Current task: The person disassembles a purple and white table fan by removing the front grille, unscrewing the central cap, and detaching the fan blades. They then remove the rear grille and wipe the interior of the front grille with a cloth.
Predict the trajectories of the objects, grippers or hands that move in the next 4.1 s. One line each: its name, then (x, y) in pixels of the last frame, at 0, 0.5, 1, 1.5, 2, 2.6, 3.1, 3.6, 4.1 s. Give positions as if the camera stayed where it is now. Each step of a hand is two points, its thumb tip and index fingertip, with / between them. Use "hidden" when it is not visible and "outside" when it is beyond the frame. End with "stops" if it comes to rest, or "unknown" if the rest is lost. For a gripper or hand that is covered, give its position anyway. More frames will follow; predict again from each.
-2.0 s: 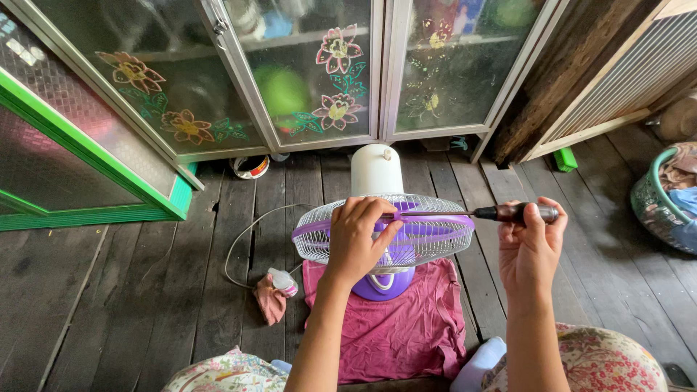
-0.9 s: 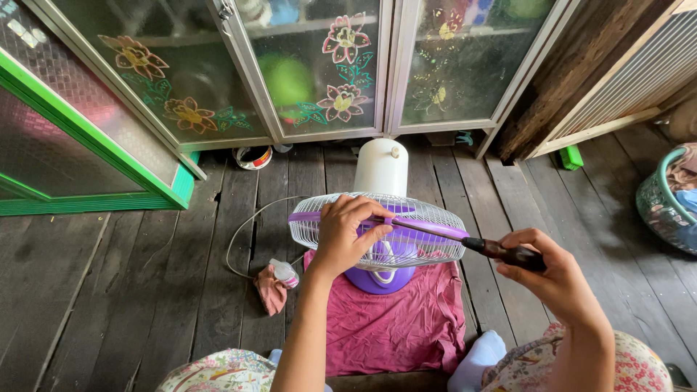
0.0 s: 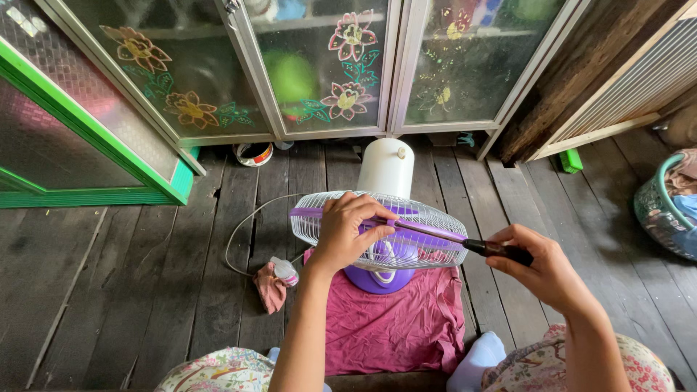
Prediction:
right hand: (490, 260)/(493, 246) (483, 272)/(497, 263) (493, 263)/(495, 252) (493, 258)/(499, 248) (498, 259)/(499, 250) (503, 238)/(497, 256) (499, 241)/(496, 252) (495, 247)/(491, 247) (496, 253)/(498, 245)

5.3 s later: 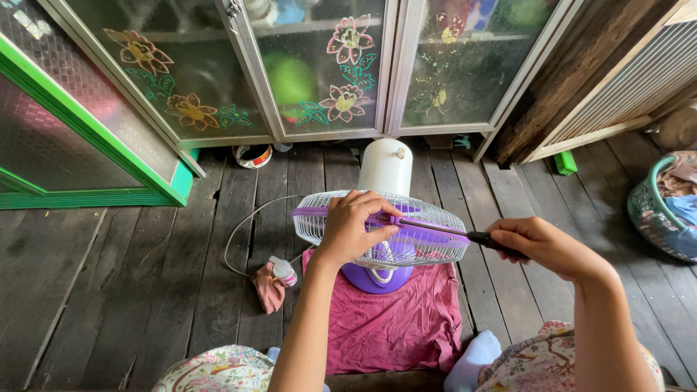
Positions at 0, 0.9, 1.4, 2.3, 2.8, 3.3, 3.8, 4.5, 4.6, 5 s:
dark-handled screwdriver: (470, 235) (471, 234) (470, 233) (469, 236) (469, 232) (436, 295) (388, 331) (387, 319) (387, 317) (386, 307)
left hand: (397, 230)/(397, 217) (397, 230)/(397, 217) (398, 229)/(397, 217) (397, 231)/(397, 219) (400, 230)/(398, 218) (398, 229)/(400, 215) (396, 231)/(399, 218) (408, 231)/(409, 217) (410, 229)/(409, 216) (409, 220)/(408, 208)
right hand: (491, 233)/(481, 243) (491, 235)/(484, 244) (490, 236)/(484, 239) (483, 239)/(481, 248) (470, 252)/(482, 227) (444, 309)/(450, 305) (393, 325)/(391, 324) (385, 296)/(380, 276) (382, 295)/(376, 278) (394, 297)/(393, 295)

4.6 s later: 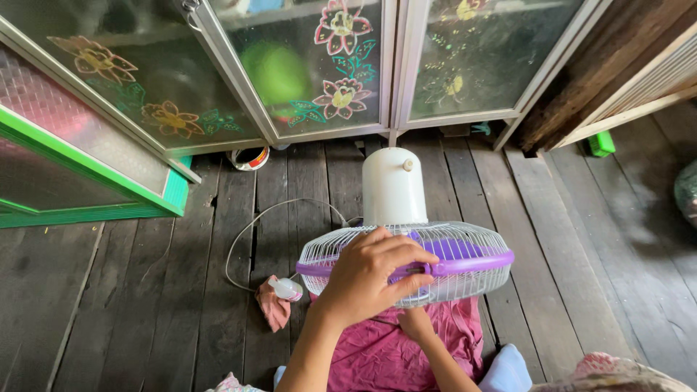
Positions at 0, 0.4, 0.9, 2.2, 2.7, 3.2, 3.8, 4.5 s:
white wire front grille: (409, 290) (409, 290) (409, 290) (403, 281) (419, 309) (486, 306) (540, 242) (499, 239)
purple plastic rim ring: (407, 269) (407, 269) (407, 269) (407, 269) (408, 264) (406, 264) (415, 259) (426, 248)
left hand: (432, 281)/(431, 262) (431, 270)/(428, 253) (437, 264)/(432, 246) (441, 262)/(429, 252) (437, 263)/(431, 243) (434, 263)/(427, 243) stops
right hand: (400, 307)/(392, 289) (414, 337)/(413, 333) (441, 284)/(455, 263) (443, 285)/(461, 287) (458, 303)/(473, 304) (541, 296)/(556, 292) (575, 236)/(592, 234) (508, 278)/(514, 285)

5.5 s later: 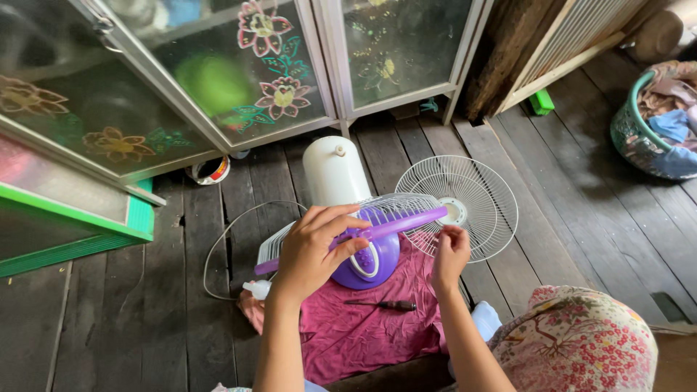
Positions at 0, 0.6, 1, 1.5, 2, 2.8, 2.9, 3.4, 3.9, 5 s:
purple plastic rim ring: (354, 234) (347, 246) (346, 247) (345, 247) (344, 247) (347, 248) (346, 247) (346, 250) (344, 259) (446, 237)
left hand: (369, 244)/(364, 227) (358, 245)/(357, 221) (353, 247)/(343, 221) (353, 246)/(344, 213) (357, 246)/(343, 221) (344, 235)/(342, 227) (344, 232)/(342, 228) (346, 233)/(344, 232) (345, 229)/(342, 224) (371, 280)/(368, 271)
right hand: (445, 232)/(445, 228) (384, 234)/(377, 213) (386, 236)/(383, 222) (382, 236)/(380, 221) (383, 236)/(383, 219) (386, 238)/(390, 229) (384, 239)/(391, 230) (408, 239)/(415, 232) (433, 242)/(435, 233) (526, 181)/(520, 180)

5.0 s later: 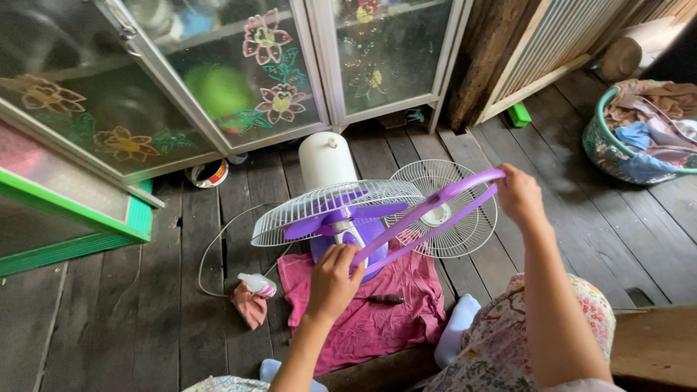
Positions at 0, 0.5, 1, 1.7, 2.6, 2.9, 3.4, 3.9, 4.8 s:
purple plastic rim ring: (427, 222) (486, 209) (448, 196) (442, 213) stops
left hand: (360, 260)/(357, 251) (417, 248)/(408, 228) (416, 242)/(414, 233) (403, 249)/(400, 252) (323, 253)/(322, 245) (299, 251)/(276, 245) (322, 238)/(313, 224) (328, 231)/(327, 225) (331, 230)/(332, 232)
right hand: (497, 177)/(493, 177) (554, 172)/(556, 175) (500, 215)/(496, 220) (475, 242)/(478, 260) (380, 263)/(379, 266) (359, 237)/(357, 236) (352, 227)/(344, 227) (361, 225)/(361, 227) (367, 224)/(353, 227)

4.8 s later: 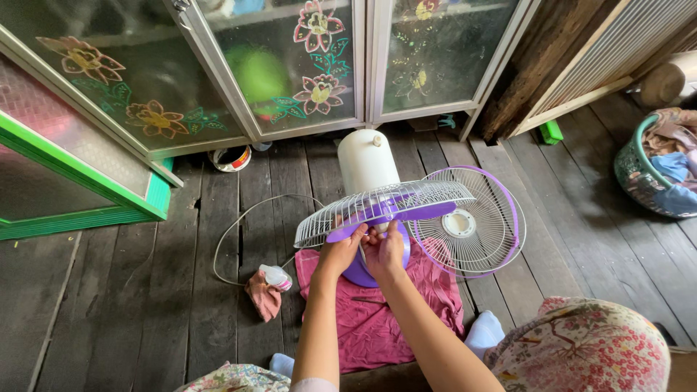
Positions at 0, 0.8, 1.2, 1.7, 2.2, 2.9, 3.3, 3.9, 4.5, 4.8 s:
left hand: (365, 225)/(364, 227) (366, 223)/(361, 210) (367, 223)/(363, 211) (363, 223)/(360, 211) stops
right hand: (396, 222)/(382, 223) (394, 221)/(391, 224) (391, 216)/(384, 223) (378, 225)/(386, 224) (377, 227)/(373, 235) (393, 226)/(392, 223) (380, 236)/(383, 224) (380, 230)/(386, 225) (377, 229)/(388, 225) (391, 229)/(384, 230)

